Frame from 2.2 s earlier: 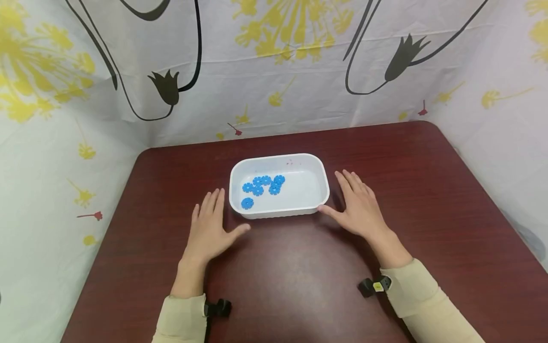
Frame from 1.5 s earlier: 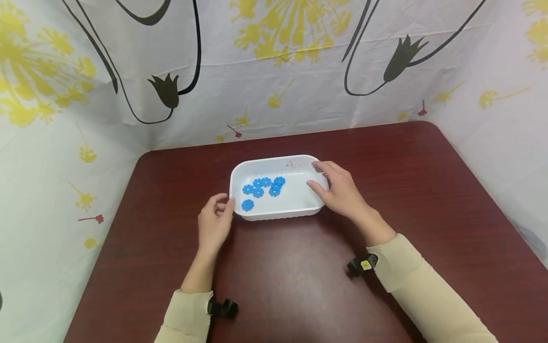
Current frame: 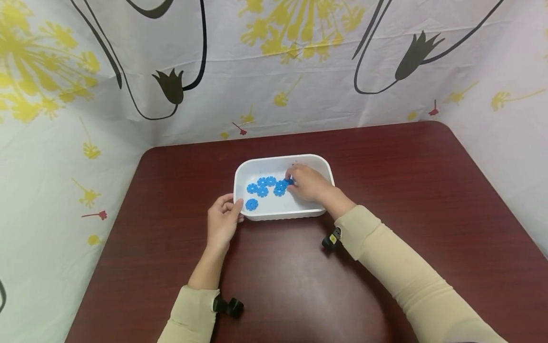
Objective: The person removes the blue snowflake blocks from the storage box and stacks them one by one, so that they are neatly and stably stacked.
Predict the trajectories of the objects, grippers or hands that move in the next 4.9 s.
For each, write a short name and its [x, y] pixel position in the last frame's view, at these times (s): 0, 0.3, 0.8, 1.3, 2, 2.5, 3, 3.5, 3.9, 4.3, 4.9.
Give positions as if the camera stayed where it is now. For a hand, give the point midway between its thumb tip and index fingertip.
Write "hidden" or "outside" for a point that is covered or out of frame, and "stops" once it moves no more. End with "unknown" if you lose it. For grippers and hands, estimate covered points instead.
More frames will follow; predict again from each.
blue snowflake block: [289, 181] [289, 181] [287, 185] [286, 187] [286, 181] [300, 172] [314, 165] [326, 167] [335, 169] [335, 178] [335, 181]
right hand: [292, 183] [292, 183] [291, 186] [290, 186] [290, 183] [302, 174] [317, 167] [330, 169] [339, 171] [340, 179] [338, 165]

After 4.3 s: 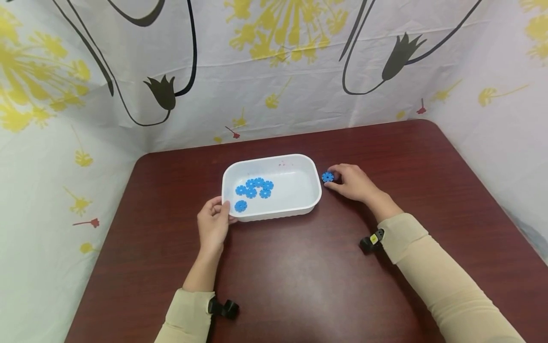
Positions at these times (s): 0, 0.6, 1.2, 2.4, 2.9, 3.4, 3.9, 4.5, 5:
right hand: [332, 178] [329, 164] [297, 160] [274, 174] [274, 186] [275, 186] [277, 188] [275, 190] [274, 192]

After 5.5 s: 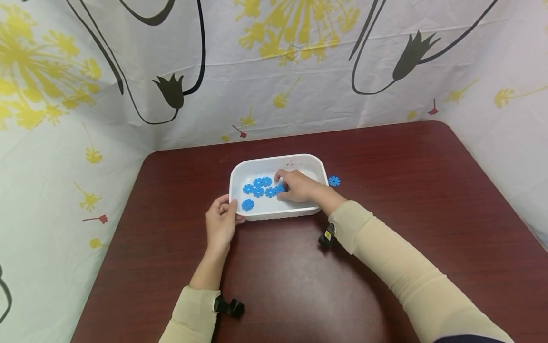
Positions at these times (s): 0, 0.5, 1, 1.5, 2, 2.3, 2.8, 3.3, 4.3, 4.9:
blue snowflake block: [280, 189] [279, 188] [281, 181] [288, 177] [301, 170] [312, 165] [322, 165] [334, 169] [335, 181] [335, 181]
right hand: [281, 190] [282, 191] [283, 184] [292, 181] [304, 172] [314, 167] [325, 168] [337, 171] [337, 174] [324, 152]

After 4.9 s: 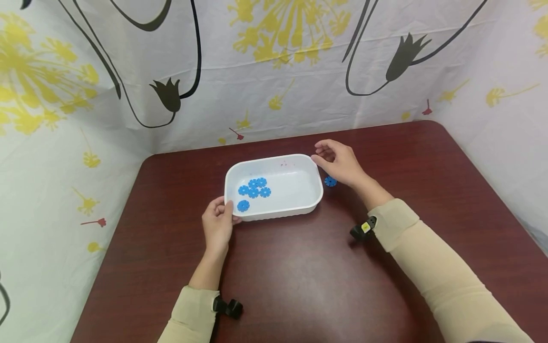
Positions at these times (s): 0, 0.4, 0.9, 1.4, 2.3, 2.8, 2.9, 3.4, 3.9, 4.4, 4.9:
blue snowflake block: [265, 192] [265, 192] [265, 192] [265, 192] [272, 194] [278, 188] [279, 188] [279, 190] [277, 180] [290, 171] [310, 164]
right hand: [319, 153] [304, 156] [287, 171] [273, 184] [277, 195] [279, 190] [279, 190] [283, 192] [280, 183] [294, 173] [313, 166]

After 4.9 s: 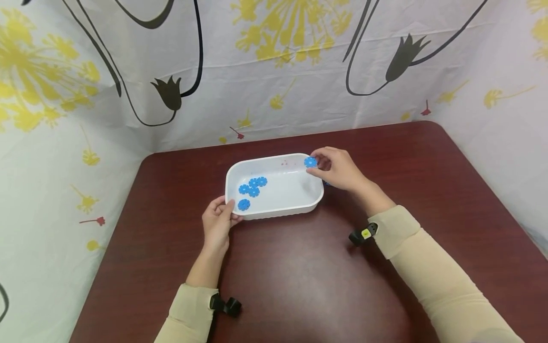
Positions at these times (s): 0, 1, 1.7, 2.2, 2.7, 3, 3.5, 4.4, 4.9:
blue snowflake block: [311, 163] [331, 173] [331, 179] stops
right hand: [314, 165] [335, 176] [335, 180] [335, 156] [315, 155] [298, 163] [282, 170] [269, 187] [273, 188]

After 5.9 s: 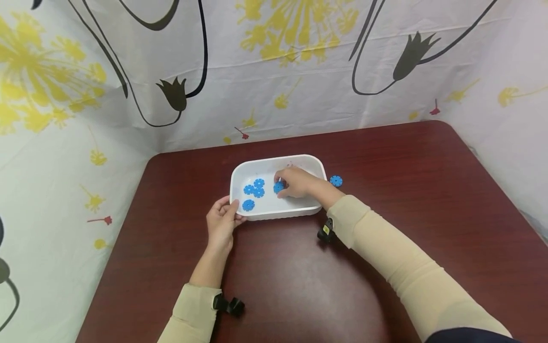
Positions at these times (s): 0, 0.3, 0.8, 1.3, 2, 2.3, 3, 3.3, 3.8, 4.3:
blue snowflake block: [279, 188] [281, 181] [288, 171] [300, 164] [323, 161] [333, 163] [337, 179] [336, 178] [336, 179] hidden
right hand: [281, 189] [284, 183] [291, 173] [303, 165] [325, 164] [335, 165] [341, 182] [340, 181] [328, 152] [290, 167]

